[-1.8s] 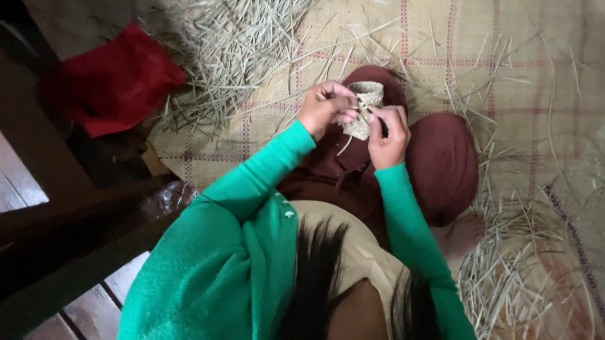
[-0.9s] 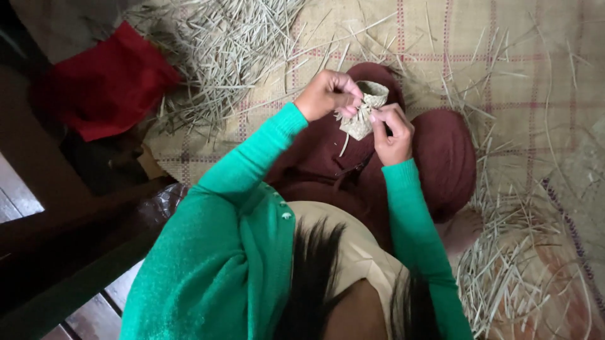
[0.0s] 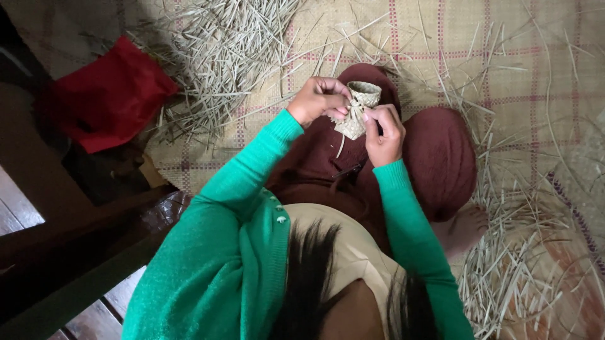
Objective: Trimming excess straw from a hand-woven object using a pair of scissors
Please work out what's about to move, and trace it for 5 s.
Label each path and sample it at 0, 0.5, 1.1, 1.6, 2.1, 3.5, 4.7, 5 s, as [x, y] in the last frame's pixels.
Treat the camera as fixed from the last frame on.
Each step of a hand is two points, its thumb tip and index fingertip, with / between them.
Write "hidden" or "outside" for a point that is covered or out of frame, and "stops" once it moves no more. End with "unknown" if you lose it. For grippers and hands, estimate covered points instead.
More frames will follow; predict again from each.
left hand: [349, 103]/[349, 98] [350, 101]/[350, 97] [350, 99]/[350, 96] [350, 97]/[352, 95] [348, 101]/[352, 97] [353, 97]/[353, 96] [353, 104]/[358, 97] [356, 109]/[361, 95]
right hand: [366, 113]/[364, 113] [365, 113]/[362, 114] [368, 112]/[365, 109] [365, 117]/[363, 114] [367, 117]/[367, 112] [369, 116]/[369, 113] [370, 120]/[364, 117] [375, 123]/[368, 118]

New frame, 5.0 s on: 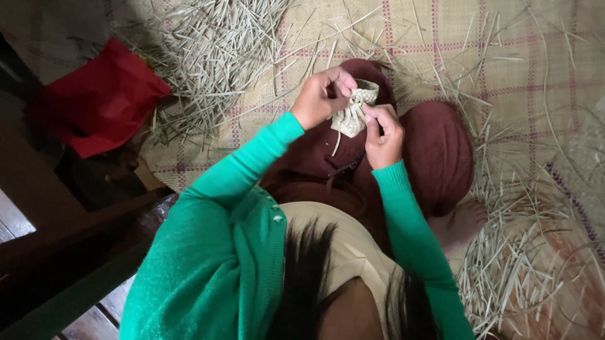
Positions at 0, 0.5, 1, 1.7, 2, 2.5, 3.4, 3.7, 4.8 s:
small woven straw basket: [354, 107] [356, 110] [350, 108] [343, 105] [345, 106] [350, 109] [341, 107] stops
left hand: [348, 102]/[353, 87] [353, 105]/[357, 95] [352, 108]/[349, 100] [335, 96]/[335, 93] [348, 105]/[347, 102] [350, 113]/[348, 107] [340, 99]/[341, 103] stops
right hand: [368, 114]/[361, 110] [373, 120]/[363, 110] [373, 130]/[354, 107] [389, 121]/[387, 102] [371, 121]/[361, 106] [359, 113]/[364, 115] [364, 125]/[352, 108] [358, 122]/[347, 108] [354, 114]/[342, 109]

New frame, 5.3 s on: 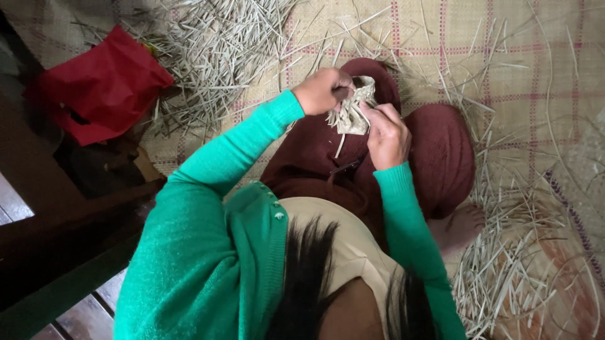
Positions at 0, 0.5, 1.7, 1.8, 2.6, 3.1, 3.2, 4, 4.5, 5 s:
small woven straw basket: [354, 105] [353, 107] [352, 106] [353, 106] [360, 104] [363, 94] stops
left hand: [348, 94]/[347, 104] [345, 95]/[349, 104] [346, 96]/[348, 103] [345, 96]/[351, 102] [366, 97]/[368, 98] [353, 92]/[352, 88] [353, 90]/[353, 87] [351, 97]/[352, 93] [350, 97]/[352, 92] [358, 91]/[353, 86]
right hand: [371, 113]/[358, 106] [366, 113]/[357, 108] [368, 112]/[361, 110] [367, 110]/[361, 109] [376, 108]/[369, 105] [373, 108]/[367, 100] [373, 106]/[365, 100] [371, 104]/[367, 105] stops

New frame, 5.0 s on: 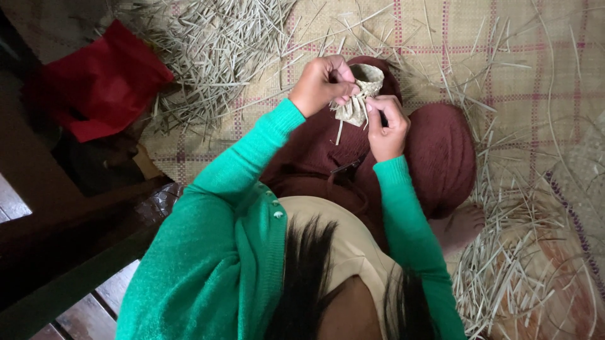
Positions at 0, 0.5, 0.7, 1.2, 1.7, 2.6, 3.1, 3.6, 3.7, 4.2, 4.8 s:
small woven straw basket: [360, 94] [360, 94] [360, 95] [360, 96] [359, 95] [358, 95] [370, 84] [372, 87] [373, 86] [376, 84] [368, 93]
left hand: [356, 89]/[350, 84] [351, 96]/[361, 80] [352, 108]/[358, 84] [356, 97]/[360, 84] [355, 94]/[358, 81] [351, 92]/[350, 82] [361, 89]/[364, 82] [367, 87]/[359, 80] [368, 79]/[359, 75] [366, 83]/[363, 80] [357, 87]/[367, 83]
right hand: [368, 108]/[368, 103] [374, 113]/[368, 99] [372, 114]/[367, 100] [371, 112]/[365, 99] [373, 119]/[366, 97] [374, 109]/[362, 95] [372, 112]/[366, 90] [372, 115]/[372, 93] [372, 114]/[371, 93] [374, 116]/[379, 97] [377, 123]/[377, 97]

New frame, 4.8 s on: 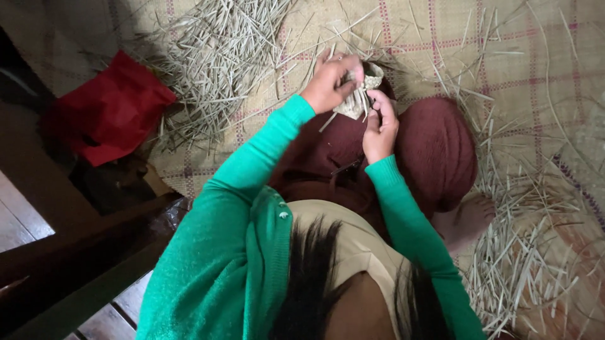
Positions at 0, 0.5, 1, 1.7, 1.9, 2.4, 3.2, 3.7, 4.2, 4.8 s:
small woven straw basket: [359, 91] [352, 89] [353, 87] [346, 89] [349, 88] [346, 89] [337, 89] stops
left hand: [349, 87]/[357, 81] [346, 83]/[354, 65] [348, 83]/[354, 72] [348, 106]/[349, 90] [350, 100]/[346, 91] [346, 89]/[348, 87] [331, 78]/[340, 83] [334, 88]/[339, 87] [336, 84]/[343, 81] [328, 88]/[343, 78]
right hand: [371, 119]/[368, 93] [373, 124]/[360, 90] [370, 118]/[373, 92] [359, 97]/[362, 98] [358, 99]/[358, 100] [356, 98]/[358, 98] [360, 108]/[346, 89] [352, 100]/[343, 90] [350, 99]/[343, 90] [351, 100]/[346, 93]

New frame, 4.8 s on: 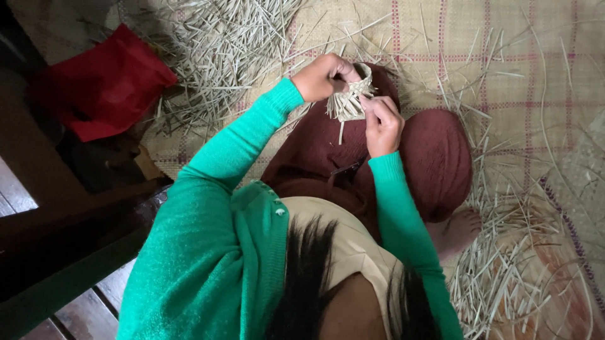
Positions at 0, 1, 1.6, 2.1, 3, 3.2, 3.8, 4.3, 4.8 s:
small woven straw basket: [352, 93] [350, 96] [359, 86] [373, 77] [371, 78] [373, 78] [372, 78] [373, 81] [369, 86]
left hand: [342, 90]/[358, 83] [342, 91]/[358, 86] [347, 79]/[368, 54] [362, 91]/[356, 85] [360, 86]/[360, 76] [359, 90]/[365, 84] [357, 69]/[352, 67] [356, 75]/[360, 69] [358, 86]/[360, 83]
right hand: [364, 106]/[360, 99] [365, 107]/[360, 101] [372, 103]/[370, 98] [374, 103]/[369, 96] [375, 101]/[371, 93] [375, 101]/[371, 93] [375, 100]/[371, 95] [377, 101]/[375, 93] [375, 102]/[372, 100]

